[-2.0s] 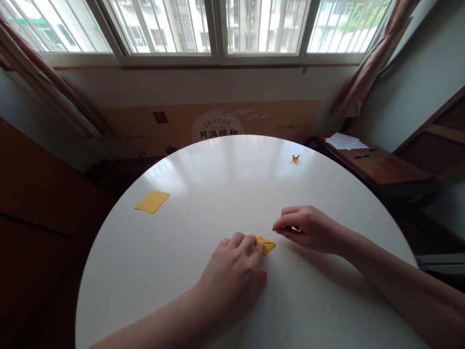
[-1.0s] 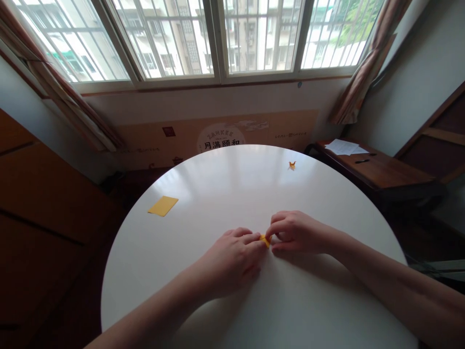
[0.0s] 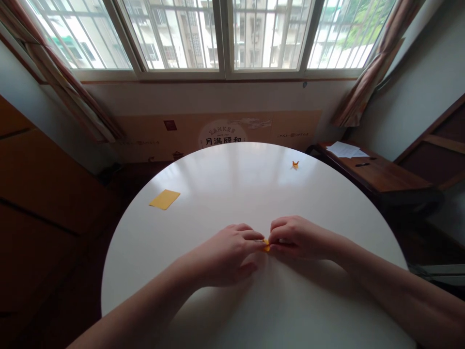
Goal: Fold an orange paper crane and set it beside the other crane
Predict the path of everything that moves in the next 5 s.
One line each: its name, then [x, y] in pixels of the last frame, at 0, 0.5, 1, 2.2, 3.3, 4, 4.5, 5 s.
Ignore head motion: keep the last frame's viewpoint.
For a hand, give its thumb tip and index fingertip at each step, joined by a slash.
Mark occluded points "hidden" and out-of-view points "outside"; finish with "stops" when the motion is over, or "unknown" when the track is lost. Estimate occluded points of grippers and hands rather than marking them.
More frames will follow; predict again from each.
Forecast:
left hand: [255, 267]/[274, 254] [259, 274]/[275, 258] [256, 270]/[273, 261] [258, 270]/[273, 256] [259, 268]/[273, 254] [261, 279]/[274, 255] [272, 292]/[273, 258] [284, 293]/[275, 258]
right hand: [274, 248]/[272, 251] [274, 251]/[274, 251] [273, 246]/[274, 250] [277, 247]/[275, 252] [276, 246]/[272, 250] [275, 243]/[277, 243] [271, 241]/[272, 242] [276, 245]/[274, 250]

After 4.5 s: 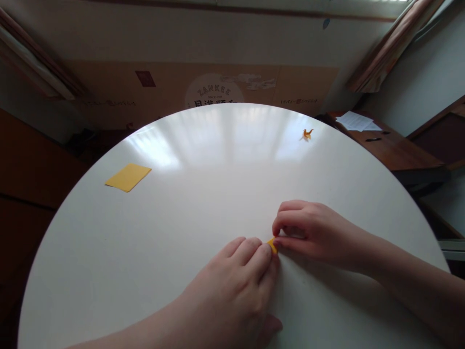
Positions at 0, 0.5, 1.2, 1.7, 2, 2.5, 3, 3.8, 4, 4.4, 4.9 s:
left hand: [282, 321]/[282, 266] [298, 319]/[284, 263] [305, 325]/[283, 262] [302, 320]/[284, 263] [304, 323]/[284, 257] [288, 307]/[282, 257] [288, 306]/[281, 255] [286, 305]/[283, 252] [287, 306]/[284, 254] stops
right hand: [279, 240]/[281, 242] [289, 249]/[285, 256] [288, 248]/[282, 255] [284, 241]/[278, 247] [284, 232]/[277, 239] [282, 238]/[275, 240] [281, 237]/[277, 240] [280, 234]/[276, 237] [279, 233]/[276, 236] [280, 241]/[267, 227] [278, 228]/[260, 207]

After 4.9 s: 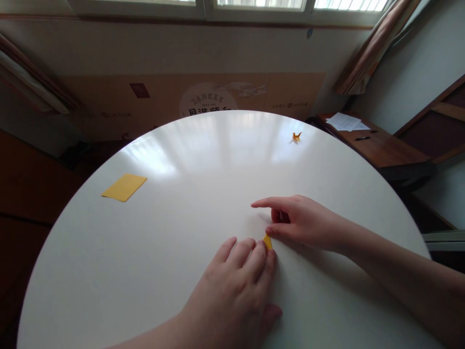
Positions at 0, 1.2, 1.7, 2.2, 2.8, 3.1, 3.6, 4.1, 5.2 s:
partly folded orange paper: [267, 243] [261, 252] [259, 234] [253, 191] [259, 191] [261, 194] stops
left hand: [280, 303]/[276, 255] [235, 204]/[229, 217] [234, 185]/[228, 196] [249, 191]/[250, 201] [258, 191]/[257, 204] [263, 193]/[261, 202] [264, 196]/[259, 206] [261, 195]/[257, 205] [259, 196]/[258, 208]
right hand: [269, 229]/[252, 209] [272, 259]/[260, 243] [264, 244]/[265, 234] [257, 192]/[260, 199] [259, 192]/[265, 205] [262, 193]/[268, 206] [261, 197]/[261, 207] [261, 197]/[261, 208] [260, 199]/[256, 206]

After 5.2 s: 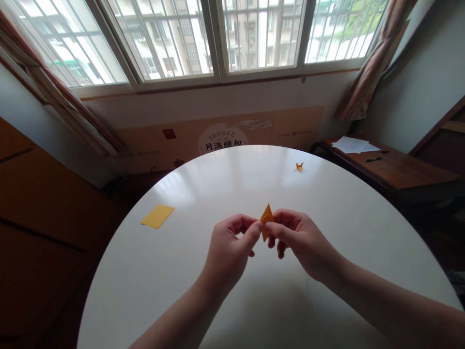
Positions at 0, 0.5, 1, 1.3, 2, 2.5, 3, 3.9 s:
partly folded orange paper: [267, 222] [265, 225] [268, 218] [270, 217] [264, 214] [260, 215] [256, 219] [262, 227]
left hand: [263, 224]/[263, 234] [264, 224]/[263, 233] [265, 227]/[264, 238] [265, 230]/[266, 243] [257, 225]/[258, 235] [250, 220]/[250, 216] [257, 225]/[254, 223] [264, 226]/[257, 226]
right hand: [264, 227]/[262, 232] [263, 229]/[263, 234] [265, 224]/[266, 231] [267, 218]/[269, 227] [260, 226]/[261, 231] [260, 224]/[260, 229] [257, 225]/[252, 228] [263, 226]/[259, 235]

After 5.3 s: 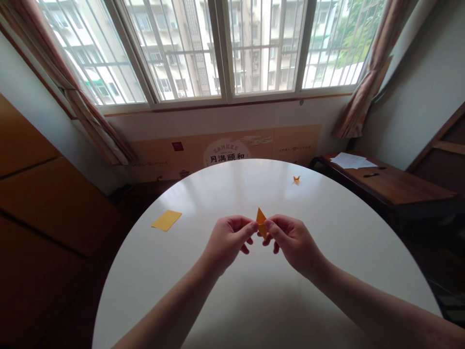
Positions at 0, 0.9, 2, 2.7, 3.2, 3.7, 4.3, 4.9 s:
partly folded orange paper: [262, 222] [259, 225] [258, 228] [257, 229] [261, 229] [257, 229] stops
left hand: [262, 223]/[260, 232] [258, 225]/[258, 231] [259, 229]/[258, 235] [259, 231]/[255, 236] [261, 228]/[258, 235] [256, 228]/[252, 234] [261, 234]/[255, 239] [259, 231]/[254, 236]
right hand: [264, 222]/[260, 234] [261, 223]/[258, 233] [261, 228]/[260, 234] [261, 229]/[259, 234] [263, 233]/[262, 236] [261, 234]/[262, 236] [261, 237]/[259, 237] [258, 232]/[257, 236]

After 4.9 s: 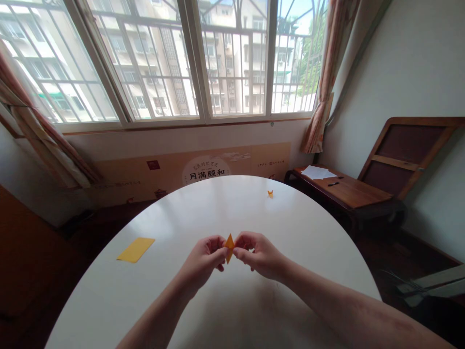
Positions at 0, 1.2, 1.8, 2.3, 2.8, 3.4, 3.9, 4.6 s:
partly folded orange paper: [230, 248] [236, 239] [240, 236] [237, 242] [235, 246] [233, 246] stops
left hand: [234, 249]/[230, 255] [222, 242]/[223, 241] [220, 244]/[222, 243] [223, 248]/[230, 243] [229, 251]/[235, 246] [228, 251]/[234, 245] [228, 244]/[230, 246] [228, 243]/[221, 246]
right hand: [234, 251]/[234, 255] [238, 241]/[238, 243] [244, 241]/[243, 240] [241, 245]/[241, 245] [239, 247]/[242, 248] [233, 246]/[237, 248] [231, 248]/[234, 249] [237, 247]/[236, 242]

